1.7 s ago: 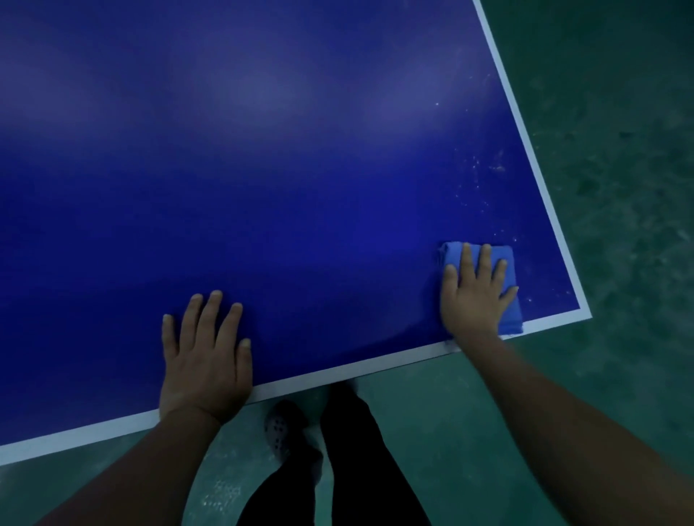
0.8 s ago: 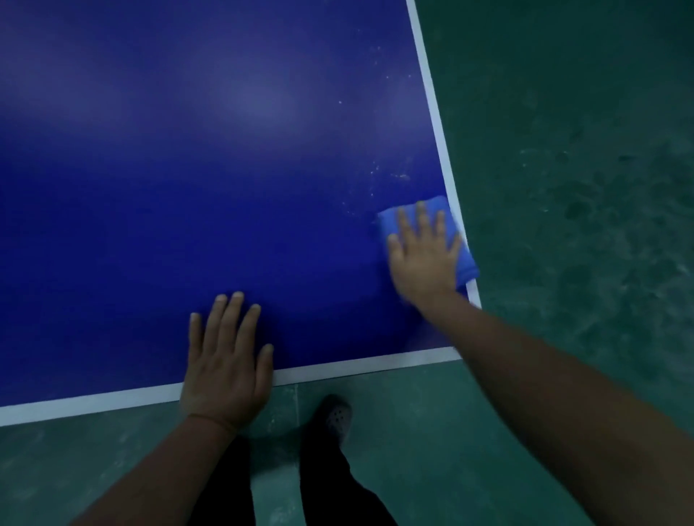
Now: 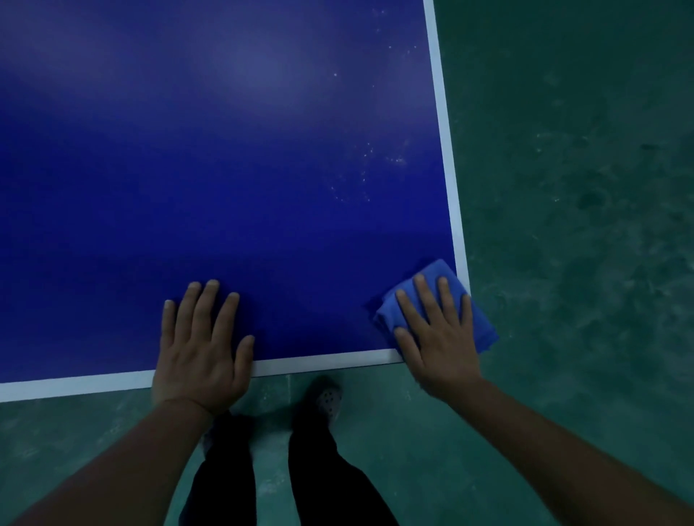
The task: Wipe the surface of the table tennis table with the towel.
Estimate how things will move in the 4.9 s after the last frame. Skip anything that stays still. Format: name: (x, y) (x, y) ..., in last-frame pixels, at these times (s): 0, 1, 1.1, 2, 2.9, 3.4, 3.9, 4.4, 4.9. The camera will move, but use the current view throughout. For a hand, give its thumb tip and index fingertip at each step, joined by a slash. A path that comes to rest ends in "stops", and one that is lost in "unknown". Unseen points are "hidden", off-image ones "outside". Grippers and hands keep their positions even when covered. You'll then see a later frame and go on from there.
folded blue towel: (435, 321) (441, 306) (441, 272) (420, 285) (425, 125) (424, 115) (428, 136) (424, 231) (439, 197)
left hand: (246, 332)/(224, 296) (247, 332)/(225, 294) (247, 333)/(225, 295) (247, 334)/(227, 295) (274, 315)/(233, 318) (272, 314)/(229, 320) (272, 313)/(229, 318) stops
right hand: (400, 326)/(403, 290) (408, 309)/(409, 273) (407, 275)/(407, 242) (384, 271)/(401, 240) (394, 118)/(397, 94) (393, 113)/(388, 85) (398, 145)/(390, 114) (397, 254)/(377, 221) (408, 206)/(398, 172)

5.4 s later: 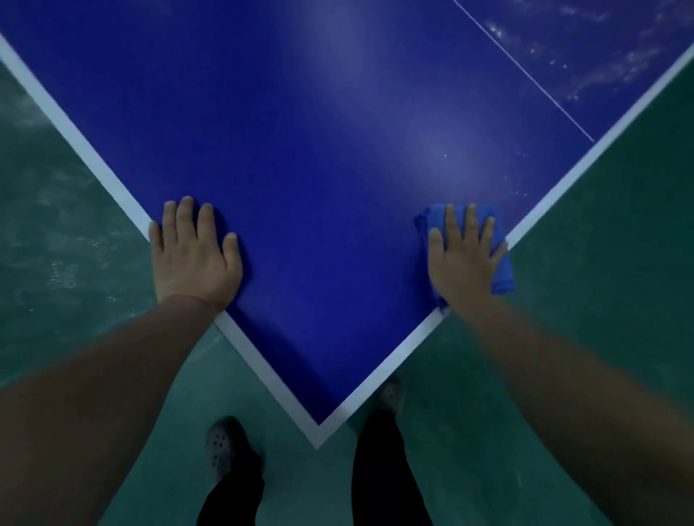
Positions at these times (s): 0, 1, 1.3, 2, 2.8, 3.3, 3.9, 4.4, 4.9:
folded blue towel: (466, 251) (490, 143) (420, 221) (528, 192) (493, 189) (513, 184) (418, 108) (477, 110) (539, 126)
left hand: (227, 234)/(199, 208) (351, 270)/(322, 247) (348, 270)/(320, 249) (348, 271)/(318, 247) (393, 238)/(355, 220) (432, 207)/(400, 189) (429, 207)/(395, 197) stops
right hand: (438, 229)/(453, 207) (464, 130)/(473, 110) (393, 236)/(383, 206) (500, 190)/(502, 165) (470, 200)/(454, 175) (490, 190)/(477, 167) (399, 115)/(389, 93) (455, 102)/(453, 84) (515, 109)/(523, 94)

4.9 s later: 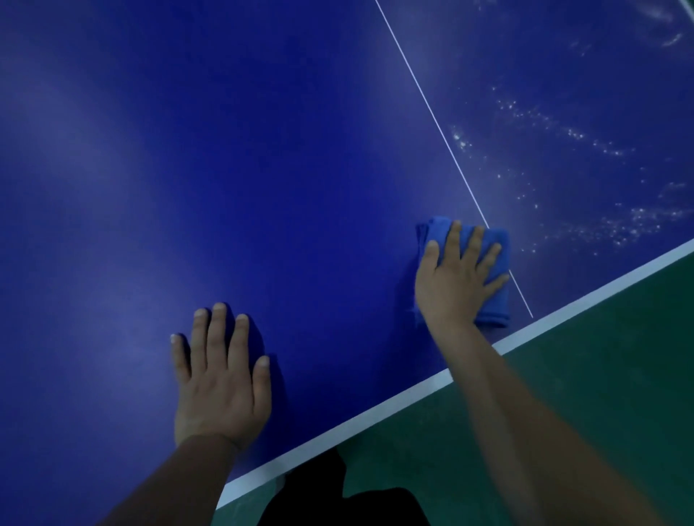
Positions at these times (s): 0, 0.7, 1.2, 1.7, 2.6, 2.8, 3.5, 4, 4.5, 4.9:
folded blue towel: (464, 273) (470, 296) (505, 302) (524, 293) (597, 255) (615, 247) (543, 268) (472, 245) (551, 182) (609, 175)
left hand: (257, 355)/(234, 320) (257, 354)/(234, 320) (259, 355)/(236, 320) (256, 355)/(232, 317) (441, 342)/(406, 311) (441, 341)/(405, 310) (447, 318)/(410, 286) (443, 320)/(402, 298) stops
right hand: (436, 245)/(461, 225) (438, 275)/(460, 247) (478, 271)/(503, 250) (493, 269)/(513, 245) (567, 252)/(567, 221) (590, 227)/(601, 204) (525, 290)/(502, 262) (446, 259)/(430, 228) (526, 170)/(531, 147) (584, 159)/(592, 137)

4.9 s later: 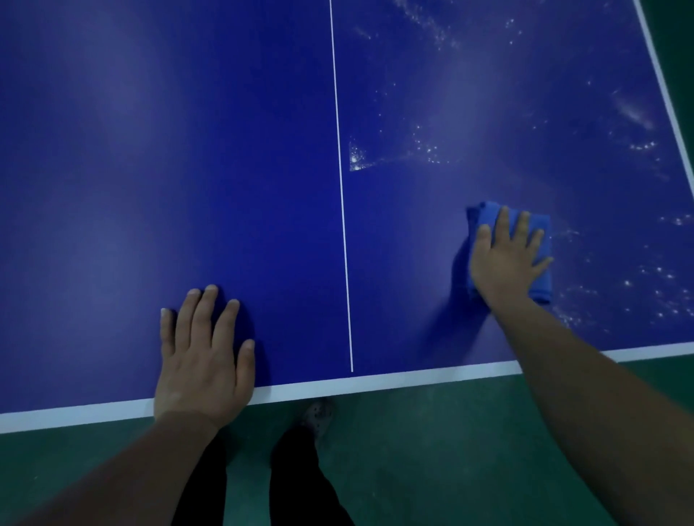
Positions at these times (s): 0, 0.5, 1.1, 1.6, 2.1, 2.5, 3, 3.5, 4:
folded blue towel: (510, 254) (482, 255) (489, 279) (344, 246) (347, 149) (355, 56) (337, 49) (377, 32) (376, 52)
left hand: (244, 340)/(226, 306) (243, 339)/(225, 305) (243, 339)/(225, 304) (245, 307)/(230, 270) (268, 153)/(253, 127) (274, 142)/(260, 118) (274, 146)/(263, 125) stops
right hand: (486, 228)/(507, 210) (449, 240)/(464, 215) (457, 257)/(476, 235) (305, 259)/(303, 224) (320, 166)/(309, 141) (328, 67)/(320, 48) (313, 65)/(300, 43) (349, 32)/(349, 9) (351, 61)/(344, 39)

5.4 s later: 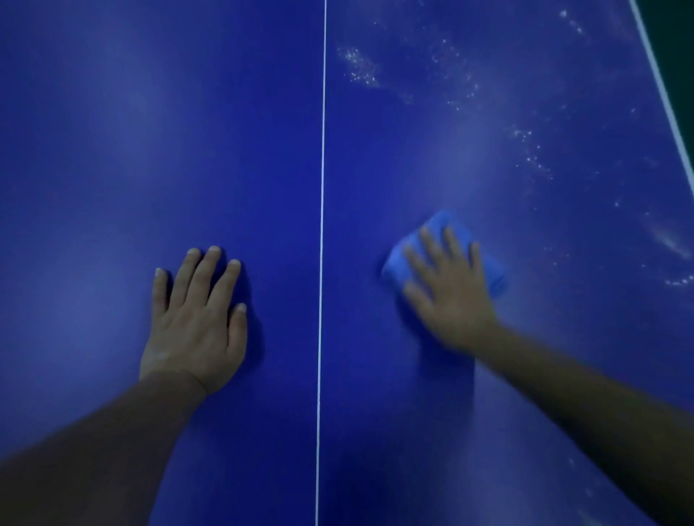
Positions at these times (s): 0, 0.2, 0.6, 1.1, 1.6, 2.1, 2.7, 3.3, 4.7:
folded blue towel: (444, 272) (446, 289) (368, 250) (293, 227) (464, 174) (433, 166) (438, 225) (434, 357) outside
left hand: (236, 305)/(228, 264) (235, 304)/(226, 265) (234, 304)/(226, 266) (235, 310)/(229, 279) (236, 311)/(232, 283) (233, 306)/(226, 278) (233, 307)/(225, 276) (237, 510)/(226, 452) outside/(226, 476)
right hand: (408, 279)/(408, 244) (415, 313)/(399, 278) (334, 269)/(326, 236) (247, 242)/(245, 208) (433, 149)/(455, 138) (396, 150)/(410, 129) (395, 216)/(405, 183) (390, 357)/(396, 313) (440, 523)/(446, 462)

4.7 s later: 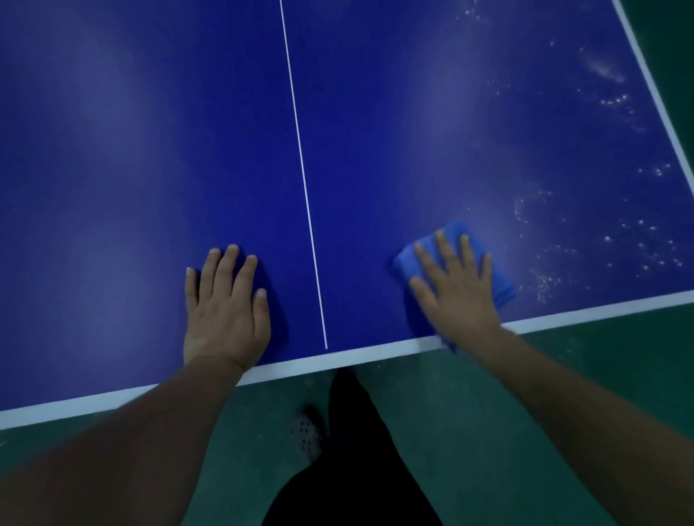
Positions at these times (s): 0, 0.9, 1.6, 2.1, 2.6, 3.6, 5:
folded blue towel: (454, 281) (460, 292) (562, 280) (568, 291) (539, 211) (563, 286) (660, 283)
left hand: (256, 289)/(244, 260) (262, 294)/(243, 263) (411, 314)/(379, 281) (404, 312)/(376, 279) (400, 313)/(369, 285) (403, 315)/(373, 284) (556, 304)/(516, 281)
right hand: (416, 277)/(419, 245) (426, 295)/(423, 260) (533, 257)/(550, 233) (534, 274)/(542, 250) (515, 195)/(521, 177) (531, 278)/(536, 248) (633, 286)/(620, 259)

